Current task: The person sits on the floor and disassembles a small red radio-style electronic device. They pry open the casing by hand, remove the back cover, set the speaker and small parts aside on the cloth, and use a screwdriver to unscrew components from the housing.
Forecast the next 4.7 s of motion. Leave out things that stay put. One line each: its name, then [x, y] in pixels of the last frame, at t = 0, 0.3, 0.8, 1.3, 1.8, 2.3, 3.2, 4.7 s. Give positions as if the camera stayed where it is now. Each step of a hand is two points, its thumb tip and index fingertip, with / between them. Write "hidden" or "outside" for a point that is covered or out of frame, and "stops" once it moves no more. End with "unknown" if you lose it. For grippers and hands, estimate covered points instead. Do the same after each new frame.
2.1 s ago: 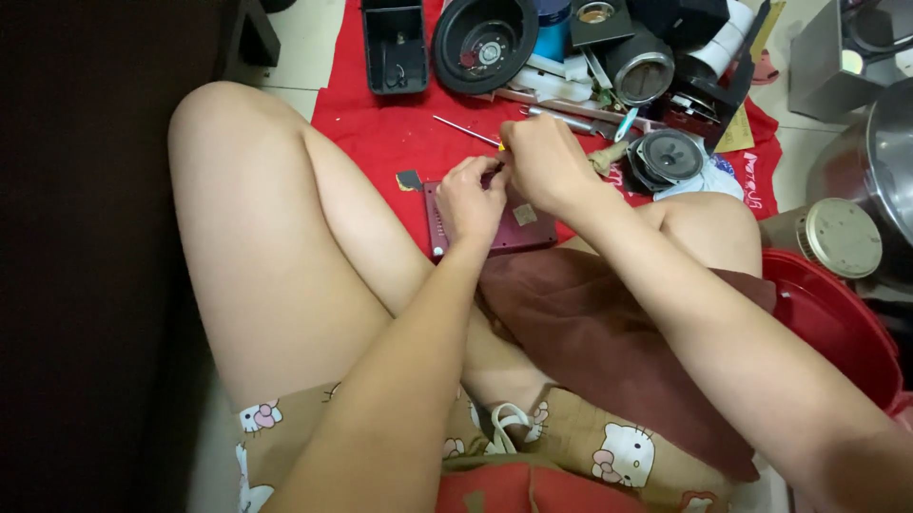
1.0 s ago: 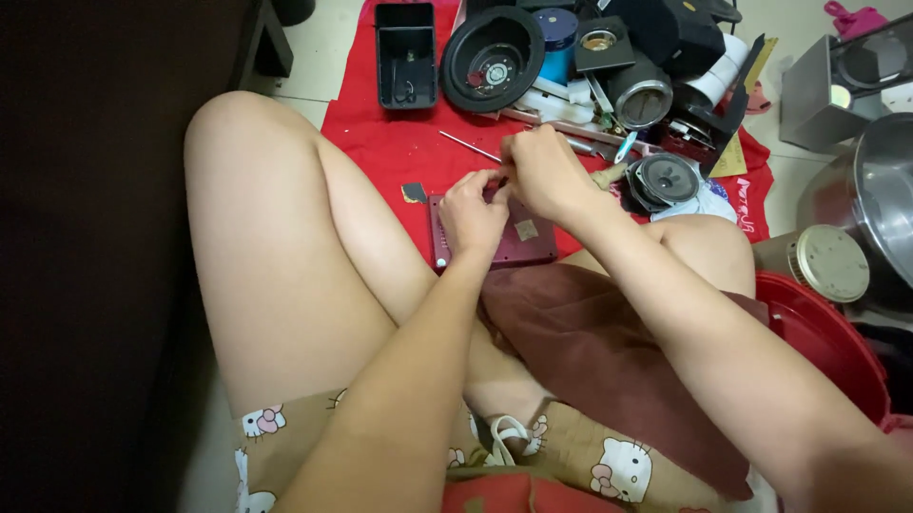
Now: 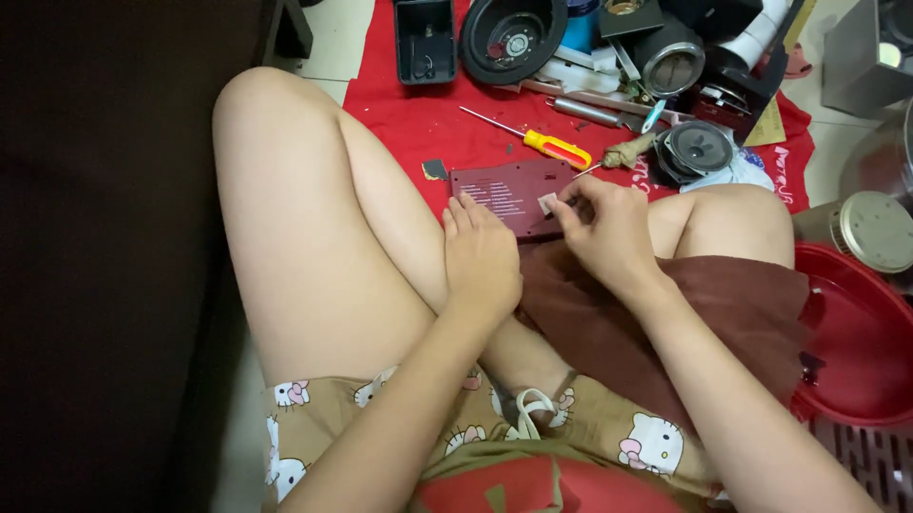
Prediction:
small black screwdriver: [581, 208] [573, 214] [529, 225] stops
left hand: [501, 243]/[474, 206] [503, 262]/[487, 213] [515, 234]/[520, 221] [526, 233]/[525, 224] [536, 236]/[533, 226] [535, 231]/[527, 224] [531, 233]/[528, 226] [524, 234]/[530, 229]
right hand: [555, 210]/[559, 206] [554, 217]/[557, 214] [538, 233]/[541, 235] [533, 210]/[558, 220] [549, 222]/[544, 221] [547, 212]/[538, 214] [548, 221]/[542, 228] [540, 218]/[551, 221]

